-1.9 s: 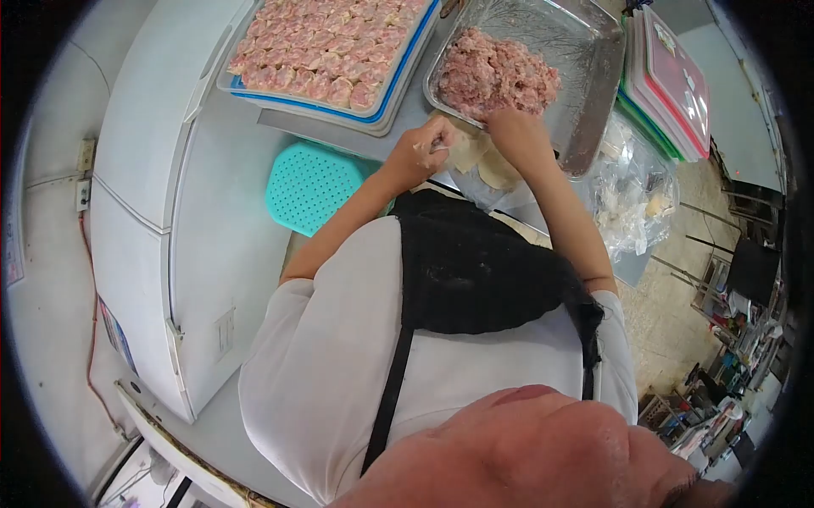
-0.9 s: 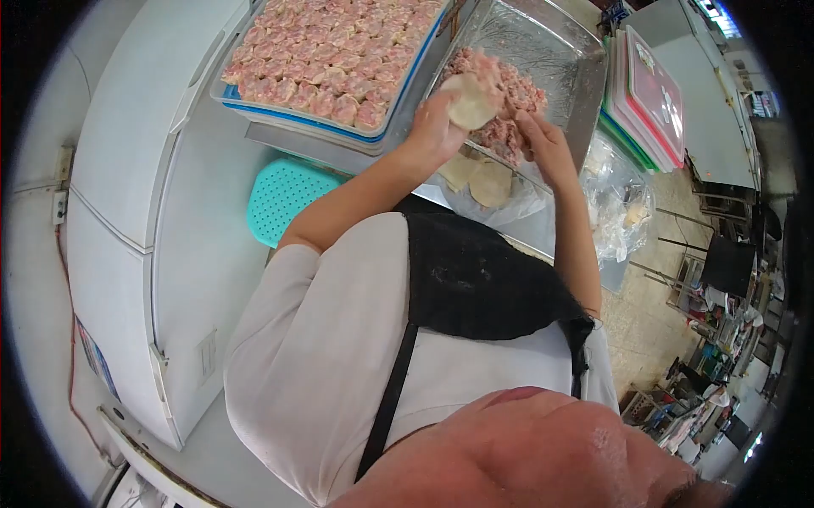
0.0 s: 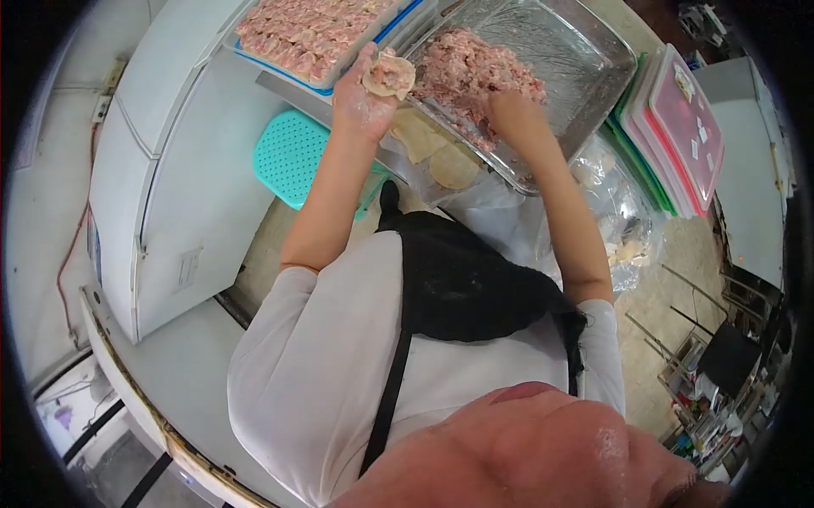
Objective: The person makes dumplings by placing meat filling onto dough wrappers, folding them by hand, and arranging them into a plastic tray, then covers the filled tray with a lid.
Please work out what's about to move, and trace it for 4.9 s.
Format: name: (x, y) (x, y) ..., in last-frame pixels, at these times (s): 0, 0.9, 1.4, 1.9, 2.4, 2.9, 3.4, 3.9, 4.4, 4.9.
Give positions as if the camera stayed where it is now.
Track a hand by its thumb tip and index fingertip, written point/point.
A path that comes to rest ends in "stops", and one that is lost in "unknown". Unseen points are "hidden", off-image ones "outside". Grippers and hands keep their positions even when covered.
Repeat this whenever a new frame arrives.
wooden spatula: (483, 110) (489, 92) (497, 104) (512, 112) (517, 99) (468, 85) (522, 134) (518, 140) (513, 137) (503, 149)
dumpling wrapper: (388, 76) (423, 47) (444, 79) (451, 86) (453, 85) (331, 50) (224, 31) (234, 32) (220, 34) hidden
left hand: (357, 55)/(379, 45) (399, 9)/(438, 22) (458, 107)/(479, 79) (462, 107)/(462, 80) (463, 112)/(469, 81) (342, 72)/(343, 40) (222, 36)/(219, 14) (230, 30)/(234, 20) (220, 30)/(222, 27) (223, 35)/(226, 25)
right hand: (492, 105)/(498, 113) (488, 101)/(492, 89) (508, 127)/(509, 112) (534, 127)/(533, 117) (540, 130)/(541, 112) (405, 92)/(417, 78) (466, 134)/(469, 122) (464, 149)/(468, 139) (461, 141)/(465, 133) (509, 152)/(511, 141)

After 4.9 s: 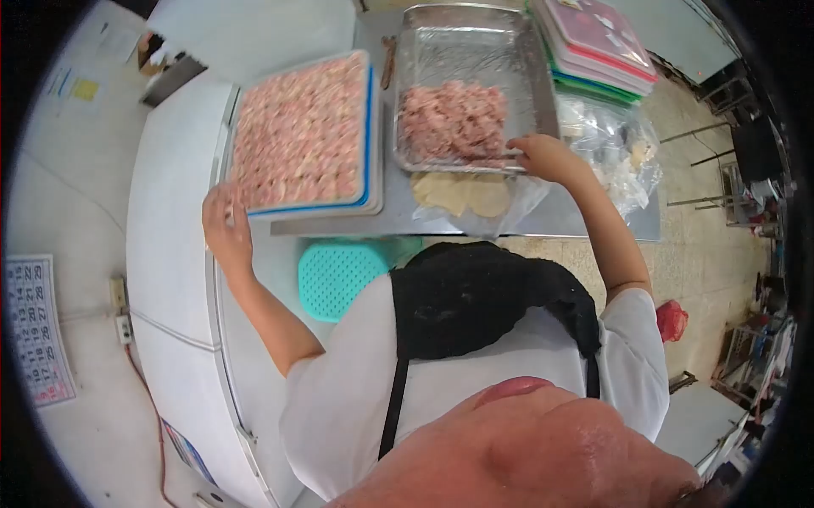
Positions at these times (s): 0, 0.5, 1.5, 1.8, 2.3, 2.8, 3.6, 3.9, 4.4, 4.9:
clear plastic lid with labels: (600, 32) (601, 27) (393, 23) (309, 111) (287, 144) (298, 136) (320, 144) (323, 141) (298, 133) (296, 134)
left hand: (239, 195)/(234, 186) (359, 194)/(356, 177) (214, 165)/(201, 150) (197, 137)/(206, 129) (224, 141)/(227, 133) (224, 136)/(228, 123) (254, 88)/(255, 88) (256, 87)/(255, 86) (222, 164)/(214, 149) (216, 171)/(210, 157)
right hand: (521, 154)/(515, 146) (622, 58)/(626, 47) (436, 39)/(432, 19) (318, 184)/(310, 179) (308, 232)/(294, 197) (289, 82)/(289, 56) (313, 84)/(325, 58) (309, 83)/(323, 60) (295, 181)/(290, 151) (290, 210)/(278, 171)

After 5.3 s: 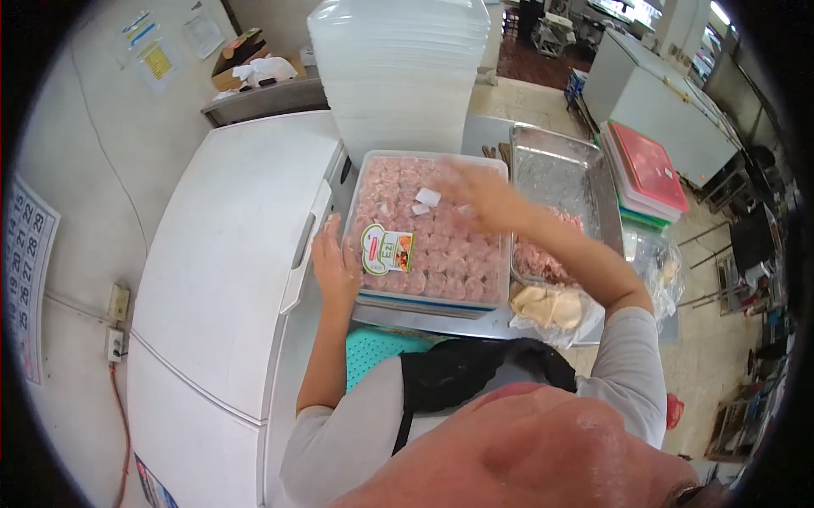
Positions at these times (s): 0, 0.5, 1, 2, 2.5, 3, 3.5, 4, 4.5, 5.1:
wooden spatula: (594, 281) (594, 281) (594, 281) (594, 281) (582, 280) (600, 278) (605, 277) (597, 269) (559, 301) (563, 308)
clear plastic tray: (401, 15) (391, 18) (404, 30) (438, 218) (447, 230) stops
pile of round dough wrappers: (548, 306) (548, 306) (548, 306) (548, 306) (548, 306) (548, 306) (566, 300) stops
left hand: (346, 241)/(338, 218) (344, 243)/(337, 218) (344, 244)/(337, 217) (349, 216)/(350, 191) (556, 304)/(557, 293) (554, 313)/(558, 298) (576, 312)/(575, 301) (545, 306)/(541, 291) (545, 311)/(540, 299) (545, 313)/(542, 297)
right hand: (454, 216)/(436, 181) (459, 26)/(473, 23) outside (507, 304)/(511, 283) (595, 280)/(594, 277) (613, 272)/(613, 271) (617, 277)/(614, 275) (605, 287)/(600, 282) (566, 307)/(566, 288) (574, 310)/(570, 294)

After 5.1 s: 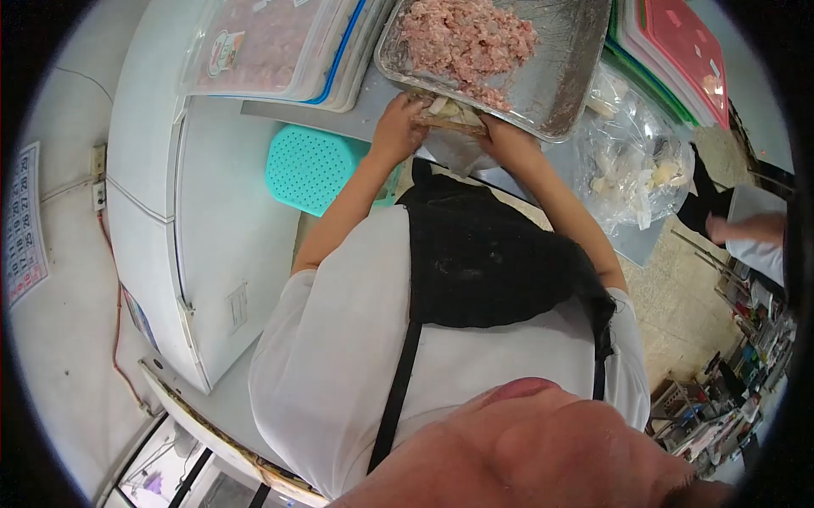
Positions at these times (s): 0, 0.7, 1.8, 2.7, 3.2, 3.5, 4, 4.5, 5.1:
wooden spatula: (460, 126) (468, 130) (452, 126) (460, 121) (461, 122) (503, 105) (516, 91) (503, 86) (519, 89)
pile of round dough wrappers: (450, 114) (454, 120) (445, 119) (453, 122) (446, 122) (461, 127) stops
left hand: (428, 123)/(427, 102) (436, 126)/(430, 98) (425, 116)/(428, 98) (434, 129)/(433, 110) (405, 107)/(412, 100) (449, 127)/(450, 120) (458, 125)/(457, 115) (457, 100)/(457, 97) (463, 119)/(474, 114)
right hand: (480, 135)/(481, 111) (486, 149)/(486, 121) (461, 138)/(468, 120) (483, 146)/(483, 118) (471, 141)/(472, 108) (536, 129)/(532, 112) (541, 95)/(554, 102) (528, 97)/(516, 88) (555, 99)/(564, 105)

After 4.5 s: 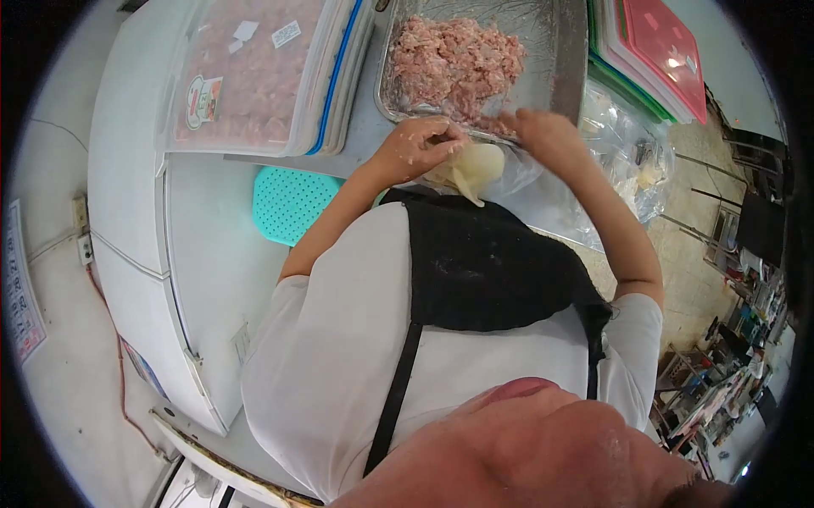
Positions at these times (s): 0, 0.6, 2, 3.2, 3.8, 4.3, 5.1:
wooden spatula: (500, 124) (514, 124) (520, 101) (523, 97) (548, 100) (514, 78) (516, 156)
dumpling wrapper: (478, 163) (467, 161) (458, 81) (467, 96) (478, 76) (327, 80) outside
left hand: (458, 146)/(456, 140) (462, 160)/(471, 153) (394, 34)/(448, 40) (471, 109)/(460, 87) (494, 94)/(486, 58) (376, 99)/(382, 48) (288, 6)/outside
right hand: (521, 129)/(508, 120) (547, 129)/(555, 132) (551, 127)/(549, 111) (548, 111)/(544, 102) (582, 136)/(577, 112) (545, 132)/(541, 96) (517, 181)/(516, 164)

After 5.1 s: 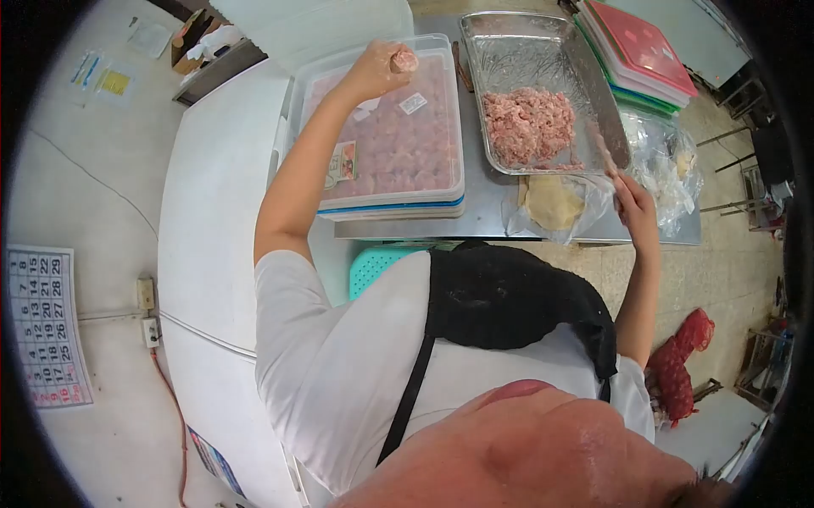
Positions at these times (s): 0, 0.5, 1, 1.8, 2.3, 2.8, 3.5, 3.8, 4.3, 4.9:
wooden spatula: (609, 165) (626, 175) (607, 129) (582, 165) (576, 148) (540, 164) (576, 132) (570, 122) (573, 121) (593, 135)
dumpling wrapper: (403, 60) (437, 46) (514, 40) hidden hidden hidden hidden hidden hidden hidden
dumpling wrapper: hidden hidden hidden (544, 182) (503, 125) (496, 120) (516, 115) (538, 103) (534, 107) (576, 131)
left hand: (415, 77)/(409, 52) (445, 51)/(424, 11) (566, 156)/(567, 131) (534, 176)/(534, 176) (499, 121)/(495, 120) (494, 119)/(490, 114) (498, 109)/(505, 99) (494, 93)/(528, 82) (500, 89)/(522, 87) (594, 148)/(595, 123)
right hand: (618, 181)/(609, 173) (636, 196)/(626, 187) (623, 125)/(622, 123) (597, 166)/(597, 165) (602, 144)/(607, 147) (551, 160)/(557, 163) (593, 136)/(586, 144) (585, 133)/(579, 127) (604, 130)/(600, 121) (620, 141)/(606, 134)

